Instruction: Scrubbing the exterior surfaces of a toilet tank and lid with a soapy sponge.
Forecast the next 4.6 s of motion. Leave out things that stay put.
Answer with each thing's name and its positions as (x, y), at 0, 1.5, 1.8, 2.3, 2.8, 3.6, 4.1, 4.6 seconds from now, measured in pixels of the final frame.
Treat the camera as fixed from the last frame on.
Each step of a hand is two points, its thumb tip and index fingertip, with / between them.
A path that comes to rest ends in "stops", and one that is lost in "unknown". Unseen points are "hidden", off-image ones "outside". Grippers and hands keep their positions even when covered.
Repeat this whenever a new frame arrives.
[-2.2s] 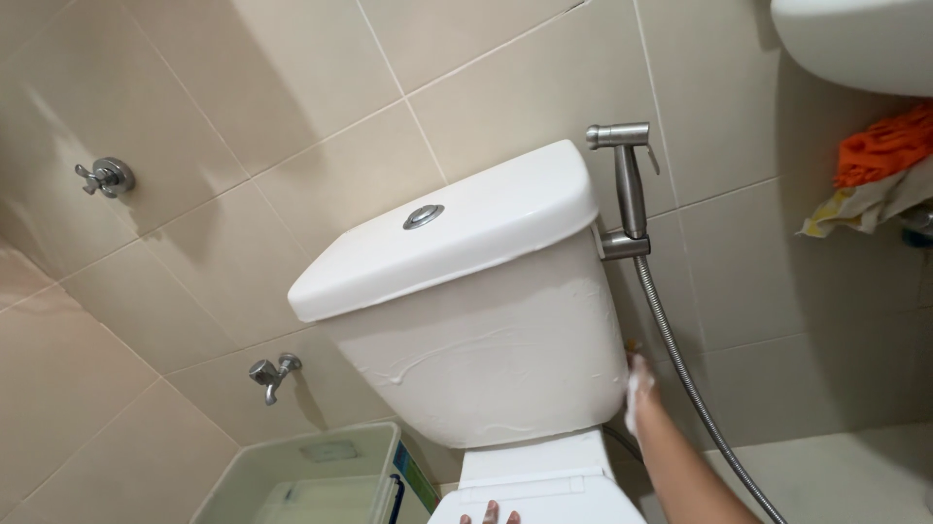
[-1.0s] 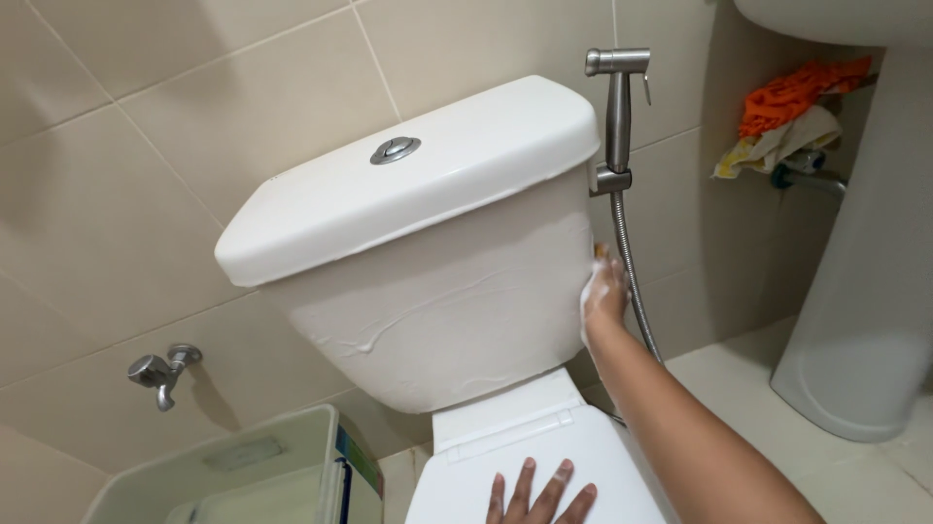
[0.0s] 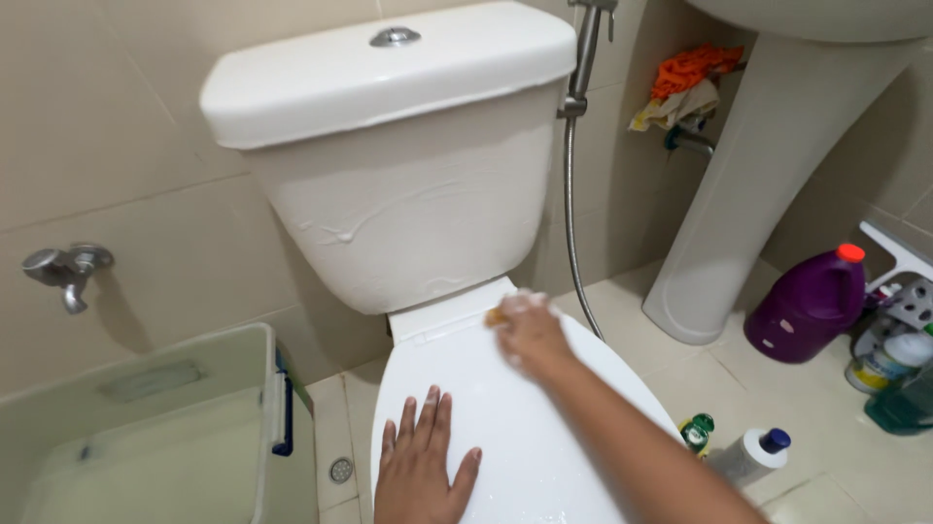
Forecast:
yellow soapy sponge: (503, 313) (368, 174) (271, 81) (261, 119) (273, 66) (274, 109) (273, 91) (247, 63)
left hand: (473, 455)/(442, 397) (428, 390)/(420, 361) (327, 282)/(307, 276) (278, 187)/(264, 191) (276, 178)/(260, 185) (243, 122)/(233, 105) (246, 131)/(216, 103) (221, 113)/(221, 106)
right hand: (495, 334)/(497, 320) (368, 200)/(374, 167) (260, 103)/(271, 78) (261, 140)/(266, 92) (262, 81)/(284, 58) (263, 128)/(283, 99) (272, 100)/(286, 64) (237, 74)/(261, 57)

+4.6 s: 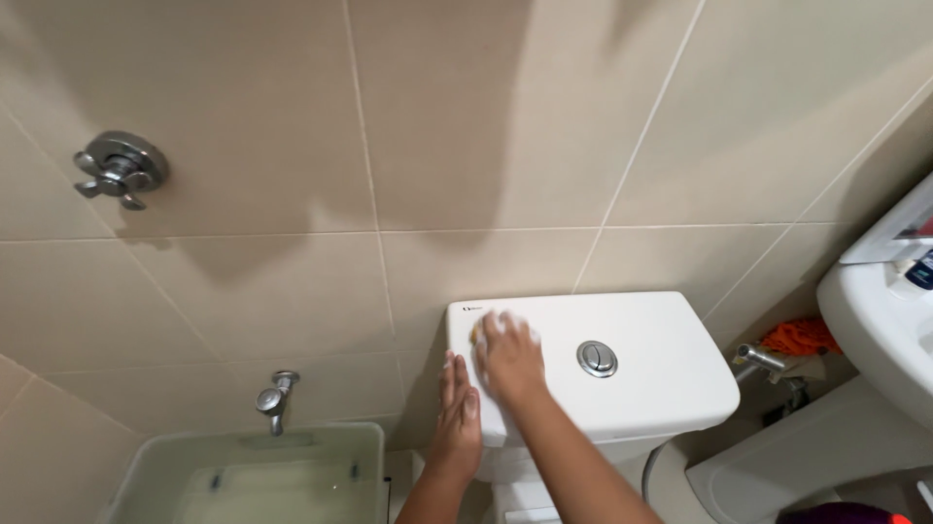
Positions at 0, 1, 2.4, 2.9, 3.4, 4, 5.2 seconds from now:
yellow soapy sponge: (483, 330) (651, 386) (646, 344) (609, 308) (610, 311) (622, 342) (678, 320)
left hand: (470, 392)/(457, 356) (479, 394)/(454, 356) (481, 395)/(456, 358) (482, 396)/(459, 359) (484, 399)/(460, 358) (483, 400)/(459, 359) (500, 409)/(460, 357)
right hand: (478, 347)/(489, 319) (638, 394)/(657, 374) (642, 352)/(655, 333) (602, 326)/(604, 311) (608, 329)/(607, 299) (628, 349)/(623, 329) (677, 319)/(681, 316)

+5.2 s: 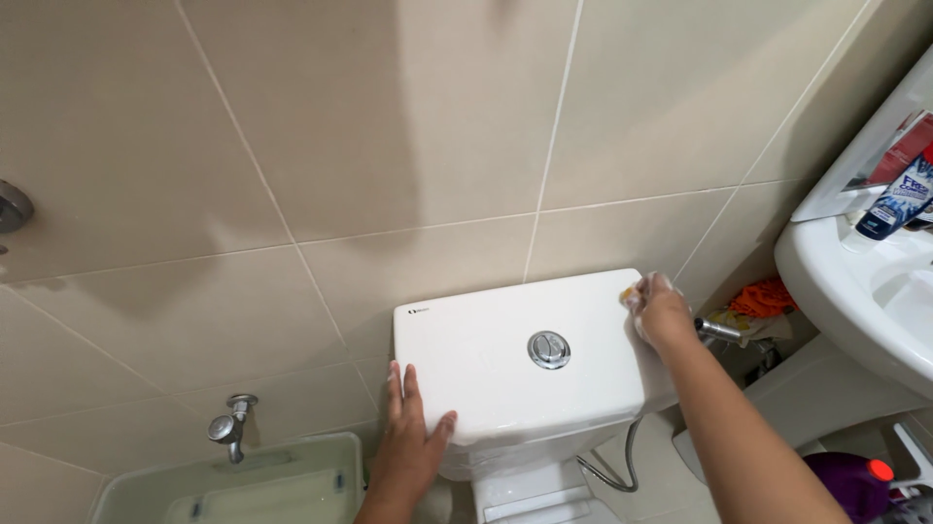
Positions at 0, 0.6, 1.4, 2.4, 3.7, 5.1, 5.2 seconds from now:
yellow soapy sponge: (633, 295) (552, 279) (591, 276) (630, 281) (405, 361) (391, 377) (395, 390)
left hand: (449, 410)/(405, 361) (463, 415)/(406, 359) (462, 414)/(405, 361) (462, 417)/(404, 364) (413, 410)/(394, 377) (394, 464)/(386, 436) (383, 459)/(373, 427)
right hand: (632, 295)/(636, 291) (559, 268)/(547, 282) (599, 268)/(589, 277) (629, 276)/(635, 275) (411, 364)/(406, 353) (393, 433)/(385, 399) (390, 448)/(385, 412)

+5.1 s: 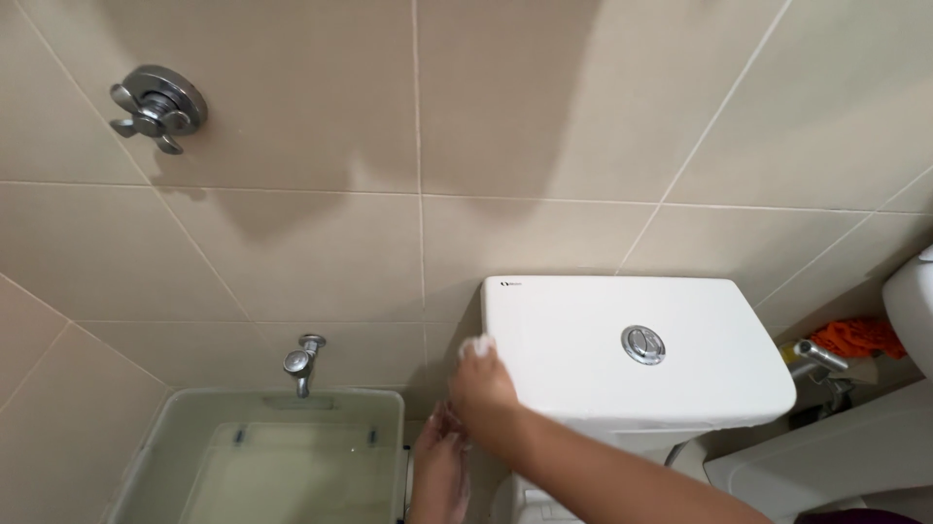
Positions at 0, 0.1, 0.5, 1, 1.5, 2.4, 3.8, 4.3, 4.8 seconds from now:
yellow soapy sponge: (474, 349) (477, 362) (472, 341) (555, 434) (537, 420) (670, 413) (745, 409) (623, 386) (655, 308)
left hand: (464, 433)/(455, 405) (455, 426)/(445, 394) (438, 400)/(427, 377) (507, 368)/(471, 341) (503, 365)/(477, 342) (496, 358)/(466, 337) (484, 358)/(458, 333) stops
right hand: (471, 403)/(464, 369) (468, 416)/(463, 381) (472, 386)/(468, 360) (580, 465)/(550, 449) (560, 454)/(531, 439) (671, 435)/(655, 429) (762, 428)/(734, 406) (624, 412)/(633, 386) (657, 309)/(655, 310)

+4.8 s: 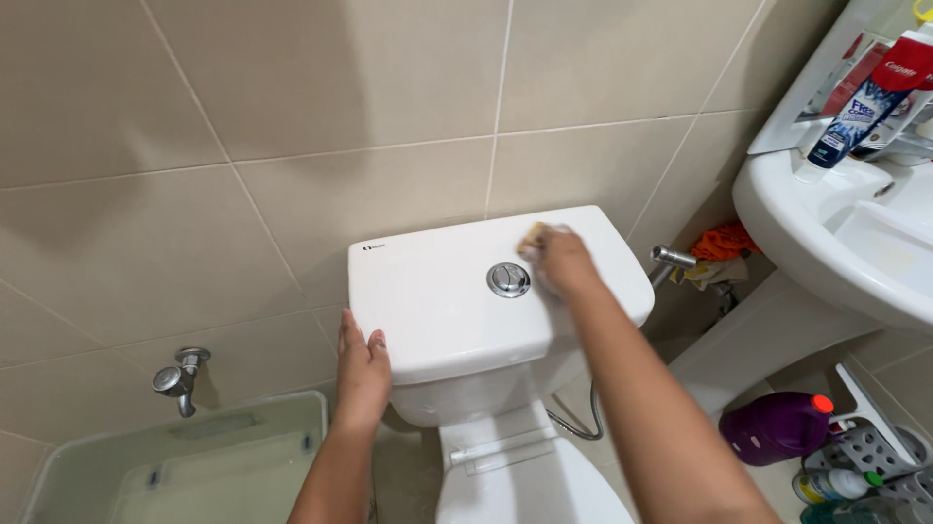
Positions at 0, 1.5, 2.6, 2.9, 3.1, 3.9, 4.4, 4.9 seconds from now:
yellow soapy sponge: (534, 240) (546, 216) (518, 227) (372, 286) (435, 256) (358, 287) (552, 230) (420, 258)
left hand: (376, 333)/(344, 311) (376, 338)/(343, 315) (383, 344)/(348, 322) stops
right hand: (534, 240)/(536, 243) (547, 231)/(545, 216) (518, 239)/(522, 231) (385, 316)/(368, 293) (451, 278)/(438, 261) (378, 304)/(362, 292) (543, 241)/(550, 226) (435, 270)/(427, 263)

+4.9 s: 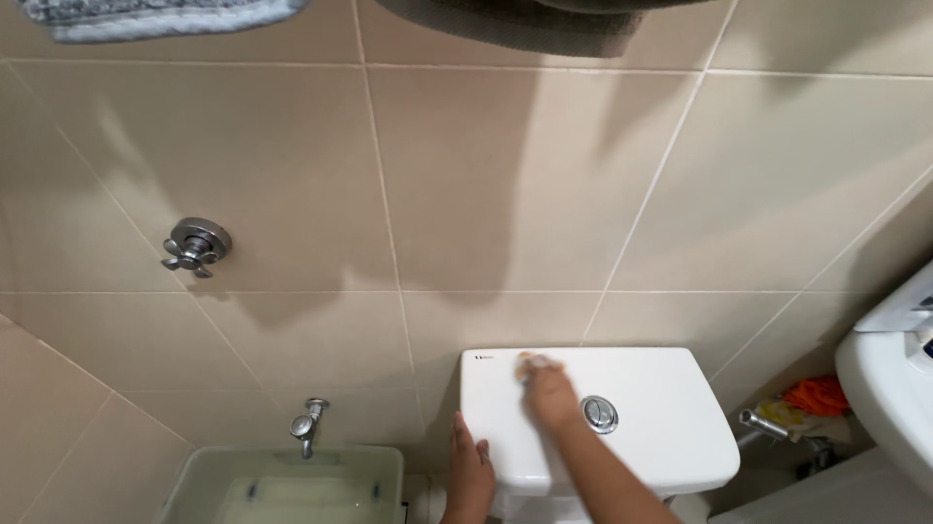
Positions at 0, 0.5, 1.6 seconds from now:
yellow soapy sponge: (526, 365) (577, 361) (665, 394)
right hand: (538, 380)/(531, 371) (578, 367)/(575, 367) (673, 414)/(669, 391)

